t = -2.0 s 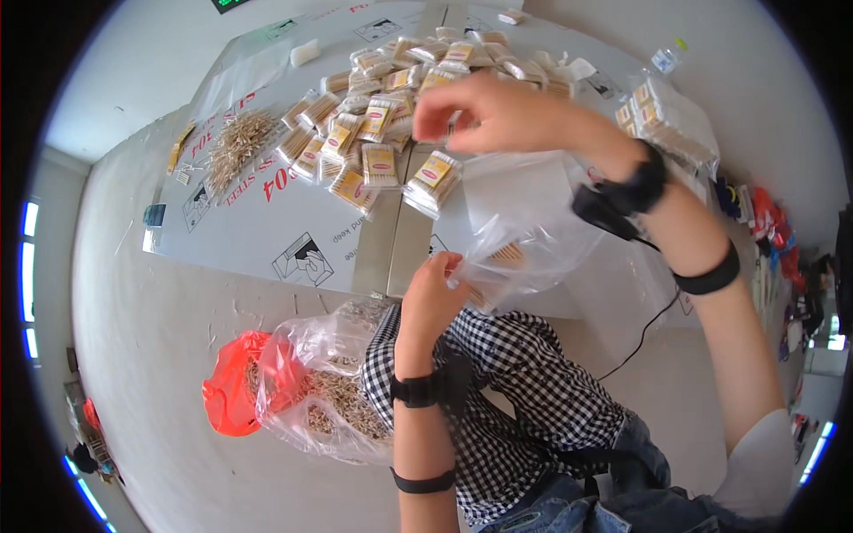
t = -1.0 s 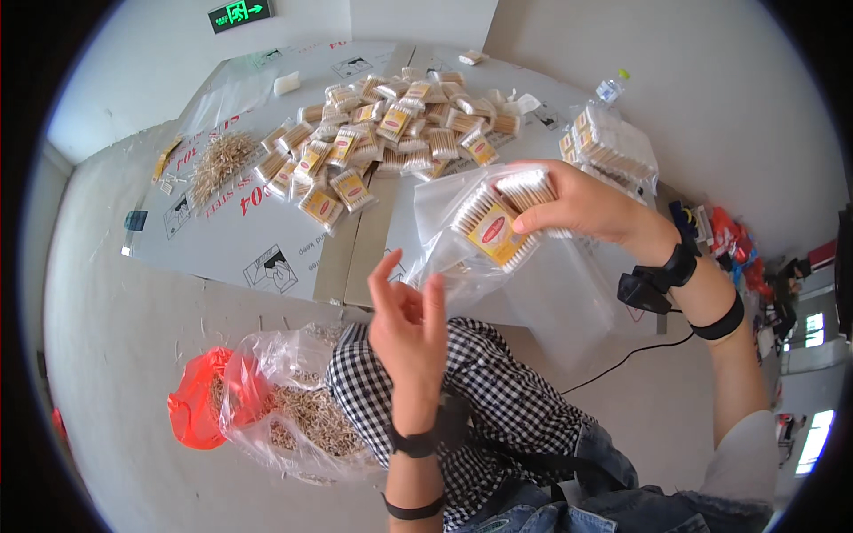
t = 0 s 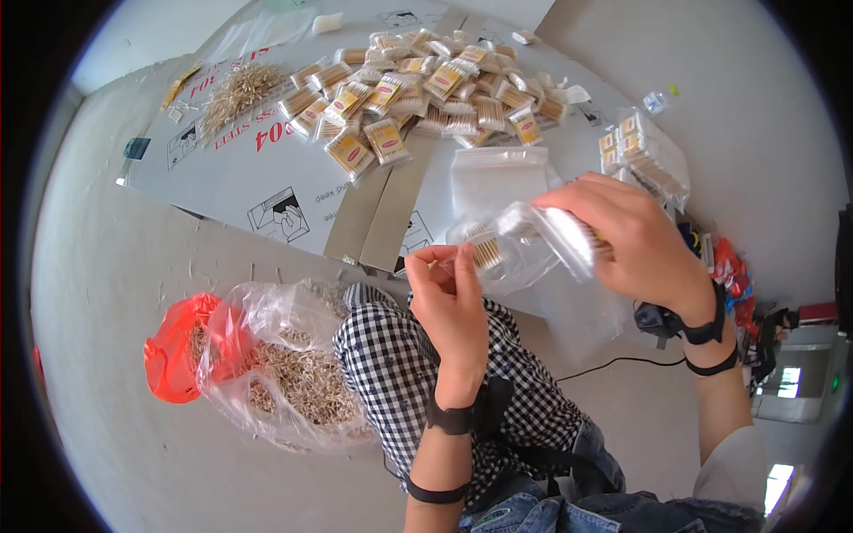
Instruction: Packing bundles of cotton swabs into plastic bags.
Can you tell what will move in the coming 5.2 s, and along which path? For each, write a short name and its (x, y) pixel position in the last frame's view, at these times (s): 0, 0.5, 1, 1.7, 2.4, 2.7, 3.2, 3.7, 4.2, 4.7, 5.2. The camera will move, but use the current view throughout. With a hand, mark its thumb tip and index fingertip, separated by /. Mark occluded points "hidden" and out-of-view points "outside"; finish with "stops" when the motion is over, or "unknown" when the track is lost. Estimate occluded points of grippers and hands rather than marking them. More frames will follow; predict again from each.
clear plastic zip bag: (507, 251) (484, 246) (466, 254) (475, 256) (495, 251) (480, 257) stops
first pair of cotton swab packs: (576, 240) (475, 241) (482, 237) (469, 256) hidden hidden hidden hidden hidden hidden hidden
second pair of cotton swab packs: (369, 147) (369, 147) (369, 147) (369, 147) (369, 147) (369, 147) (396, 149) (576, 425) (604, 475) (599, 484) (611, 478)
left hand: (464, 246)/(452, 254) (498, 253)/(486, 255) (521, 254)/(503, 242) (544, 262)/(526, 245) (413, 216)/(383, 207) (355, 161)/(324, 167) (382, 174)/(365, 174) (530, 425)/(524, 417) (590, 511)/(566, 480) (615, 496)/(577, 473) (606, 483)/(579, 468)
right hand: (572, 241)/(551, 212) (499, 240)/(494, 219) (495, 242)/(498, 224) (480, 252)/(472, 226) (545, 268)/(523, 261) (416, 136)/(417, 132) (421, 166)/(417, 146) (593, 425)/(607, 413) (599, 495)/(606, 437) (617, 477)/(555, 455) (606, 468)/(566, 431)

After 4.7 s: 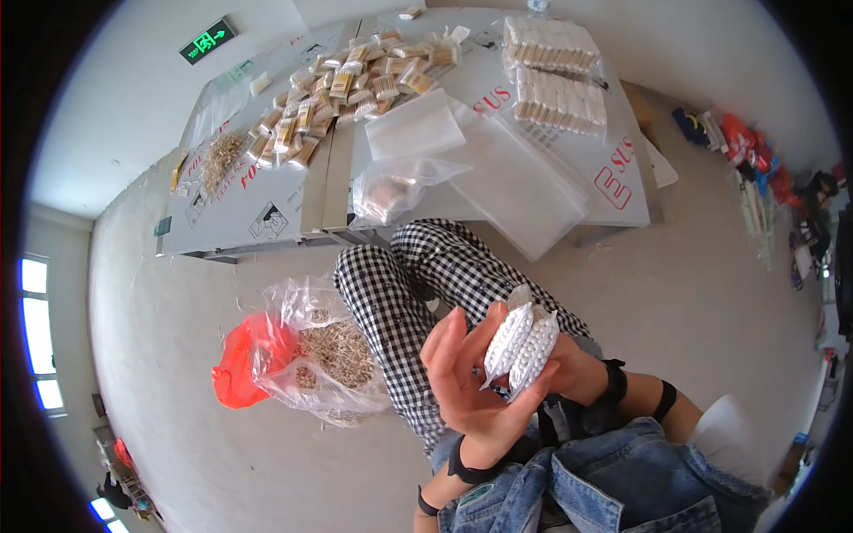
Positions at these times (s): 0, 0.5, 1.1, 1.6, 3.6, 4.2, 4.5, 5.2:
clear plastic zip bag: (397, 189) (397, 189) (397, 189) (403, 188) (420, 185) (407, 170) (416, 179) (411, 187)
second pair of cotton swab packs: (520, 346) (527, 336) (459, 136) (437, 170) (409, 181) hidden hidden hidden
left hand: (557, 366)/(449, 318) (538, 349)/(438, 306) (419, 184)/(370, 186) (389, 187)/(382, 192) (418, 170)/(403, 165) (345, 176)/(343, 166) (345, 185)/(316, 164) (378, 213)/(367, 170)
right hand: (542, 337)/(477, 325) (520, 325)/(476, 296) (467, 162)/(468, 125) (451, 193)/(435, 156) (417, 180)/(411, 164) (387, 189)/(389, 184) (396, 196)/(386, 177) (408, 188)/(394, 173)

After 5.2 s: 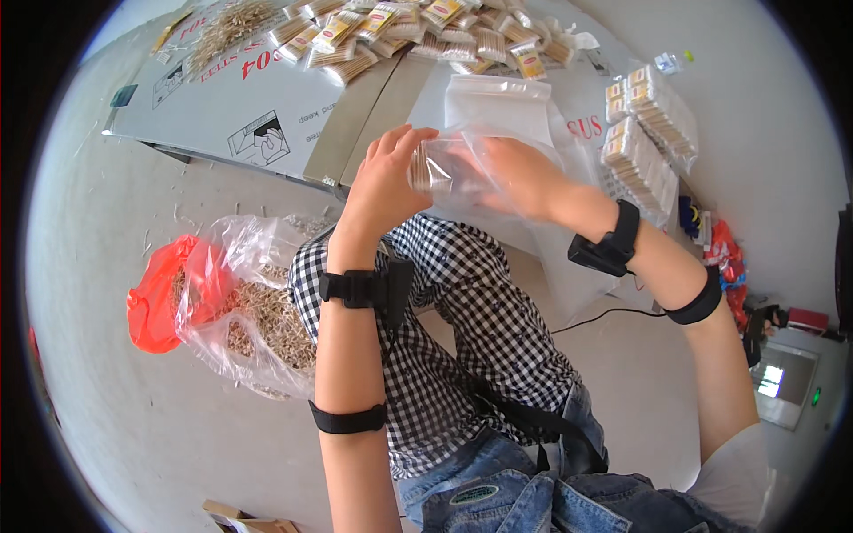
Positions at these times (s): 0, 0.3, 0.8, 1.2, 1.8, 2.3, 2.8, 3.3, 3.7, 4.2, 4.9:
clear plastic zip bag: (460, 173) (463, 177) (460, 172) (425, 173) (462, 188) (473, 189) (422, 188) (431, 177) (403, 172) stops
left hand: (418, 193)/(434, 134) (410, 198)/(421, 136) (452, 188)/(446, 180) (398, 201)/(382, 176) (435, 208)/(429, 180) (483, 213)/(479, 180) (395, 219)/(425, 201) (440, 199)/(454, 143) (424, 204)/(427, 158) (441, 193)/(417, 152) (433, 187)/(432, 160)
right hand: (476, 183)/(465, 155) (506, 212)/(484, 182) (498, 255)/(501, 249) (435, 270)/(433, 252) (520, 214)/(533, 177) (446, 200)/(456, 166) (435, 138)/(446, 96) (477, 222)/(473, 208) (449, 211)/(443, 195) (444, 211)/(441, 195) (433, 214)/(434, 192)

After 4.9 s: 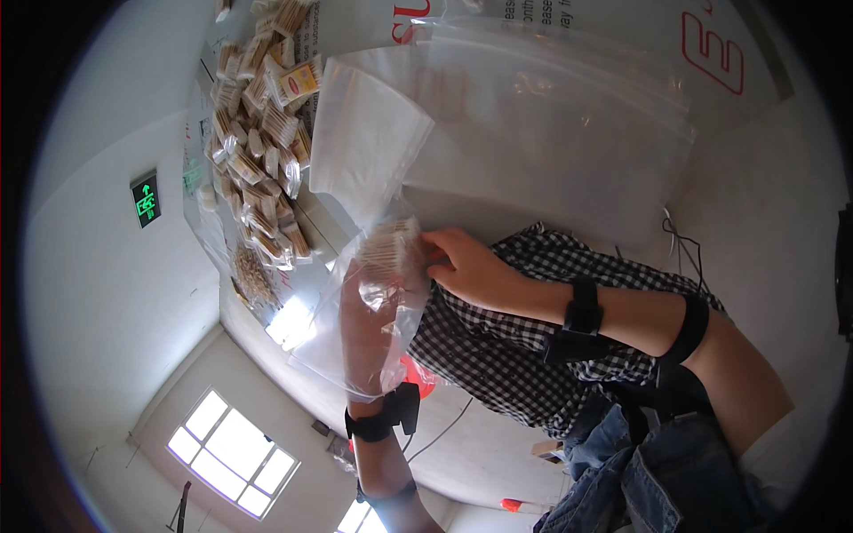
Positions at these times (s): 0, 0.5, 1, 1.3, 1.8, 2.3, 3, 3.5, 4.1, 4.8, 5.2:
clear plastic zip bag: (371, 306) (374, 305) (374, 306) (386, 305) (388, 309) (382, 306) (387, 307) (382, 305) (387, 290) (382, 294) (331, 329)
left hand: (397, 284)/(379, 261) (403, 282)/(360, 247) (392, 287)/(369, 279) (411, 293)/(400, 285) (416, 297)/(405, 284) (397, 298)/(397, 284) (407, 295)/(400, 288) (403, 275)/(392, 270) (413, 267)/(386, 239) (404, 263)/(374, 234) (395, 296)/(377, 260)
right hand: (432, 269)/(422, 239) (432, 269)/(423, 238) (430, 270)/(427, 254) (430, 272)/(424, 256) (432, 274)/(426, 258) (432, 271)/(428, 253) (434, 271)/(428, 256) (420, 262)/(420, 245) (359, 416)/(360, 366) (314, 386)/(301, 358) (329, 326)/(317, 297)

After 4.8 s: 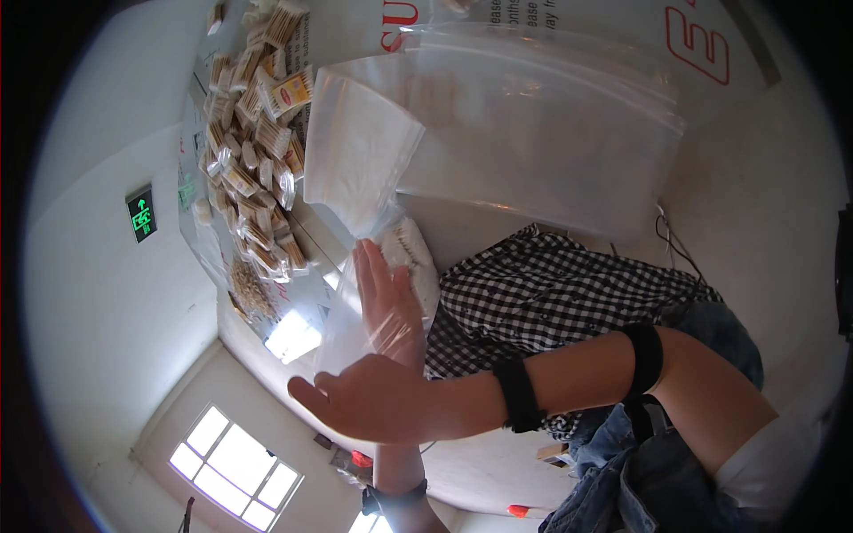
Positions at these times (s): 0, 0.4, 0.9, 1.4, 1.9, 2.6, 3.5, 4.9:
clear plastic zip bag: (380, 300) (330, 336) (365, 335) (373, 333) (385, 265) (349, 303) (310, 340) (357, 300)
third pair of cotton swab packs: hidden hidden hidden hidden (236, 247) (236, 247) (246, 172) (361, 291)
left hand: (401, 269)/(370, 240) (393, 302)/(374, 266) (333, 379)/(306, 377) (350, 322)/(304, 317) (328, 314)/(257, 314) (304, 351)/(299, 345) (316, 335)/(316, 339) (314, 347)/(300, 354)
right hand: (314, 394)/(301, 365) (328, 331)/(316, 302) (348, 298)/(340, 264) (368, 277)/(314, 265) (379, 237)/(369, 220) (392, 290)/(358, 265) (247, 161)/(237, 175) (358, 286)/(354, 234)

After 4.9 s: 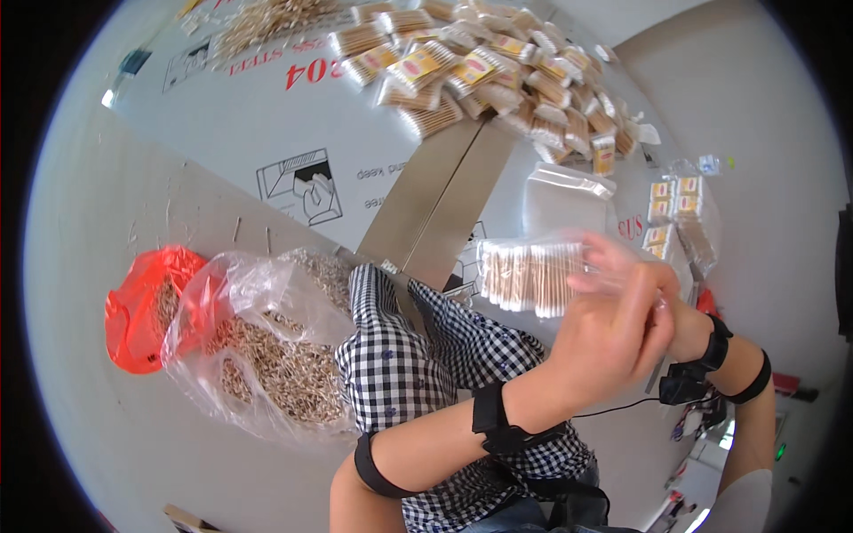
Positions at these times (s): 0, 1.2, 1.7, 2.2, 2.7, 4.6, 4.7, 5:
clear plastic zip bag: (560, 277) (582, 269) (629, 278) (597, 284) (588, 273) (629, 281) stops
fourth pair of cotton swab packs: (473, 71) (494, 67) (664, 118) (556, 273) (543, 265) hidden hidden hidden
left hand: (655, 294)/(656, 280) (636, 275)/(627, 258) (606, 254)/(587, 237) (602, 249)/(590, 242) (602, 245)/(589, 234) (603, 264)/(595, 249) (610, 268)/(602, 253) (602, 264)/(593, 251)
right hand: (596, 283)/(573, 245) (522, 76)/(505, 48) (690, 146)/(688, 101) (578, 299)/(572, 290) (550, 268)/(548, 262) (641, 183)/(621, 163) (641, 130)/(619, 106) (501, 100)/(498, 81)

